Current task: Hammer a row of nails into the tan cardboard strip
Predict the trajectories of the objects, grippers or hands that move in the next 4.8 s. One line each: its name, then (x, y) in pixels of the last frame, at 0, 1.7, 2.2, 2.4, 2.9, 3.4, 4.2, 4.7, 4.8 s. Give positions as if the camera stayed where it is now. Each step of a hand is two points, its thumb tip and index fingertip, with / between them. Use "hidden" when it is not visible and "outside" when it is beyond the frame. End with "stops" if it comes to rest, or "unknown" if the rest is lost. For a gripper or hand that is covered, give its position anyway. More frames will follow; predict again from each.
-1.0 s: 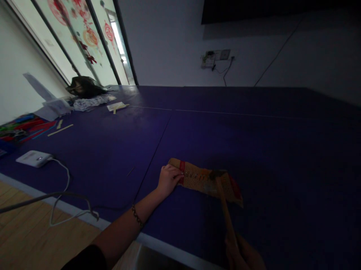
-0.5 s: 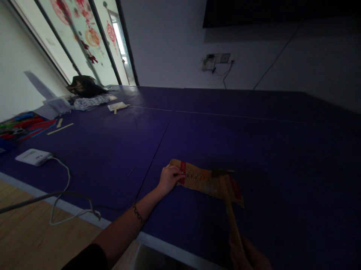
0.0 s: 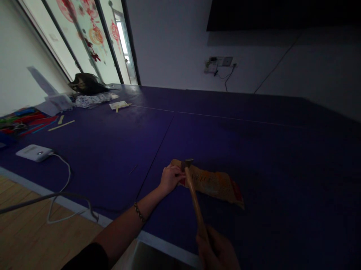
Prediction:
wooden-handled hammer: (196, 201) (196, 202) (214, 206) (221, 207) (241, 211) (232, 209) stops
small metal nail: (134, 168) (134, 168) (134, 168) (134, 168) (134, 168) (145, 166) (162, 164) (181, 171) (182, 172)
left hand: (185, 176)/(184, 178) (185, 176)/(184, 178) (185, 177)/(185, 177) (186, 177)/(186, 176) (184, 175)/(185, 169) (130, 173)/(133, 169) (158, 170)/(161, 168) (180, 171)/(179, 174) (180, 172)/(180, 175)

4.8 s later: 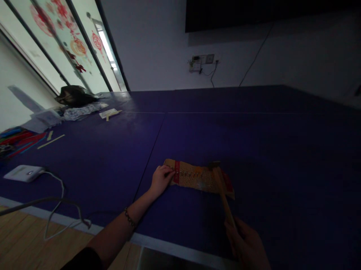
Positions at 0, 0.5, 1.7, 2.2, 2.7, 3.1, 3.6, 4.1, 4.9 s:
wooden-handled hammer: (224, 201) (224, 201) (230, 200) (190, 198) (184, 198) (184, 198) (184, 197) (181, 198) (185, 198)
right hand: (224, 222)/(223, 232) (223, 222)/(224, 232) (230, 224)/(228, 231) (192, 233)/(192, 243) (186, 229)/(188, 241) (185, 228)/(186, 241) (182, 228)/(186, 241) (181, 228)/(183, 239) (186, 232)/(187, 243)

